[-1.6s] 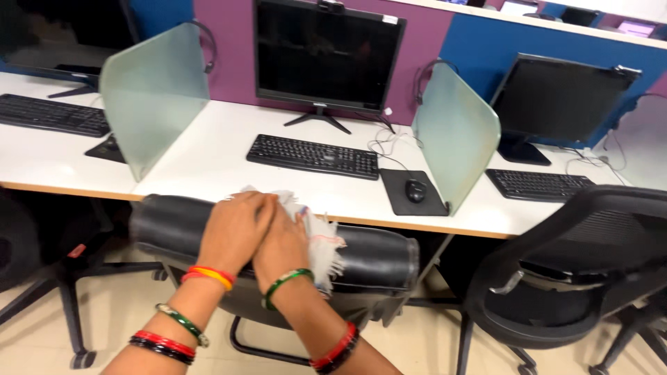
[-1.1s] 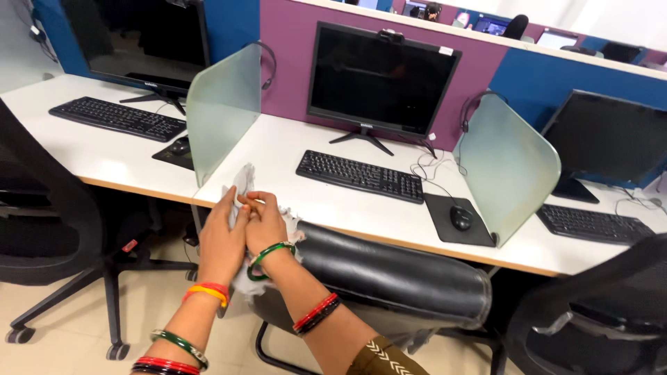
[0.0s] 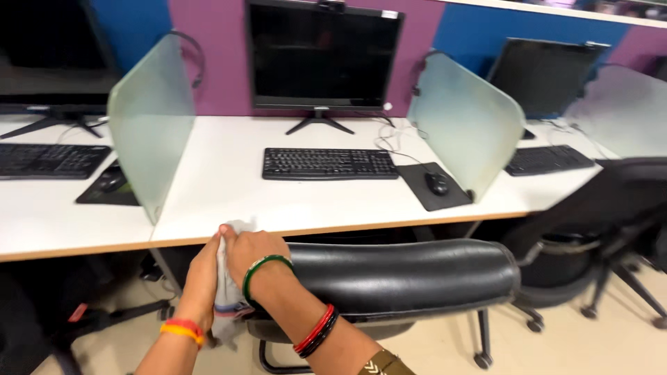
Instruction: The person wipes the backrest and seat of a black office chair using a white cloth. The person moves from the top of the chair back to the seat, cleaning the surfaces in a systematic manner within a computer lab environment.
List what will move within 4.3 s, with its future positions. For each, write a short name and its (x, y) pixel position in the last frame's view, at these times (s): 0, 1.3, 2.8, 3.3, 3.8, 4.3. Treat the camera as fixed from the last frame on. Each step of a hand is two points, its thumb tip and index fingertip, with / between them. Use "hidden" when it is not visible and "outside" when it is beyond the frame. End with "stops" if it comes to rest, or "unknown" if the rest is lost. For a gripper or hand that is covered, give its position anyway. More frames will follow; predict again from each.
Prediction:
white cloth: (229, 273) (243, 268) (248, 277) (245, 277) (246, 274) (253, 280)
left hand: (214, 234)/(232, 238) (245, 247)/(250, 242) (246, 268)/(252, 267) (243, 264)/(249, 270) (244, 274)/(249, 267) (255, 277)/(259, 276)
right hand: (226, 226)/(245, 254) (236, 234)/(250, 246) (236, 226)/(248, 238) (237, 225)/(247, 237) (236, 228)/(248, 239) (239, 228)/(250, 245)

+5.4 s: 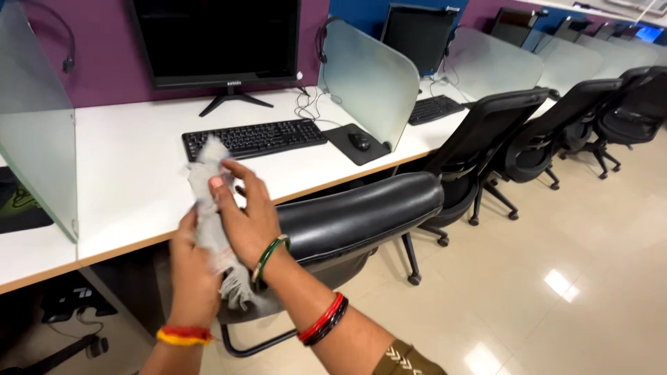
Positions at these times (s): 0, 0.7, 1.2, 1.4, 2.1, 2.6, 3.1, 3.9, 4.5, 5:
white cloth: (217, 224) (311, 211) (367, 206) (322, 229) (366, 206) (320, 229) (350, 214) (359, 212) (387, 201) (286, 229)
left hand: (215, 211)/(216, 196) (276, 196)/(266, 193) (258, 202)/(248, 219) (254, 205)/(248, 220) (249, 207)/(245, 222) (246, 206)/(239, 222) (250, 205)/(241, 223) (252, 197)/(245, 223) (252, 195)/(245, 216) (255, 187)/(245, 175)
right hand: (219, 179)/(229, 162) (293, 182)/(301, 170) (358, 179)/(366, 164) (314, 190)/(317, 192) (366, 175)/(372, 179) (309, 194)/(316, 196) (335, 179)/(343, 186) (348, 190)/(361, 192) (378, 177)/(378, 180) (260, 223)/(262, 217)

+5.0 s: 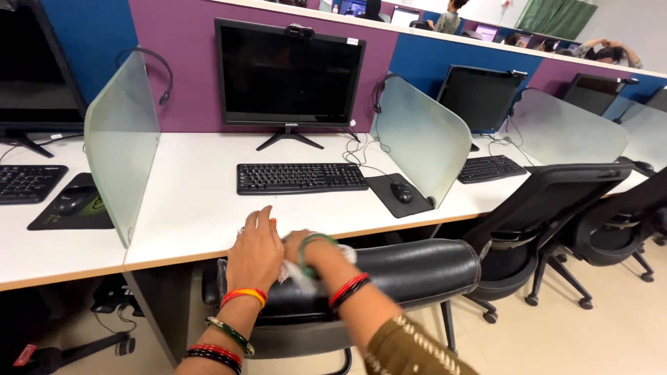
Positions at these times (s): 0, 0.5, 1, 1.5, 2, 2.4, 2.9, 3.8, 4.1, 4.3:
white cloth: (304, 266) (422, 251) (301, 279) (404, 258) (375, 270) (311, 279) (415, 256) (408, 255) (343, 260) (279, 283)
left hand: (274, 222)/(268, 209) (272, 226)/(266, 238) (265, 225)/(262, 235) (269, 228)/(263, 240) (270, 232)/(264, 241) (272, 234)/(266, 244) (270, 236)/(266, 246) (273, 250)/(265, 256) (270, 238)/(263, 220) (254, 223)/(250, 205)
right hand: (279, 256)/(284, 249) (418, 224)/(425, 227) (288, 250)/(292, 247) (397, 230)/(405, 231) (370, 240)/(373, 234) (299, 252)/(309, 245) (416, 235)/(422, 232) (403, 231)/(409, 228) (322, 242)/(332, 246) (241, 268)/(255, 255)

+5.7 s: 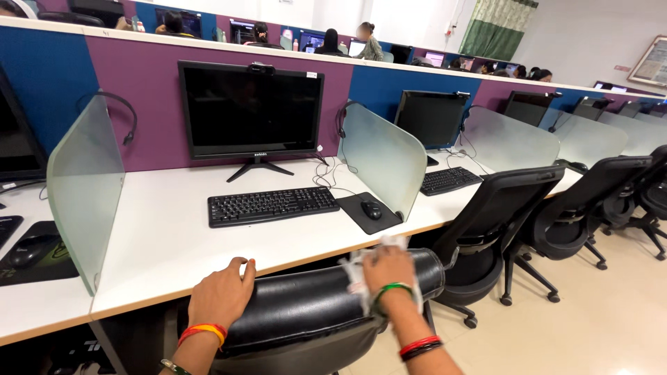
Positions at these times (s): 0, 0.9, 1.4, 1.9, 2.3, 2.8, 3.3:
white cloth: (373, 276) (327, 291) (379, 280) (277, 305) (392, 260) (260, 316) (389, 271)
left hand: (251, 264)/(242, 267) (242, 268)/(240, 270) (241, 271)/(239, 269) (243, 270)/(240, 276) (239, 271)/(239, 274) (226, 248)/(224, 257) (232, 262)/(228, 265)
right hand: (367, 254)/(378, 253) (314, 271)/(320, 271) (375, 253)/(380, 252) (258, 275)/(268, 279) (386, 244)/(392, 243) (235, 297)/(246, 282) (381, 244)/(391, 245)

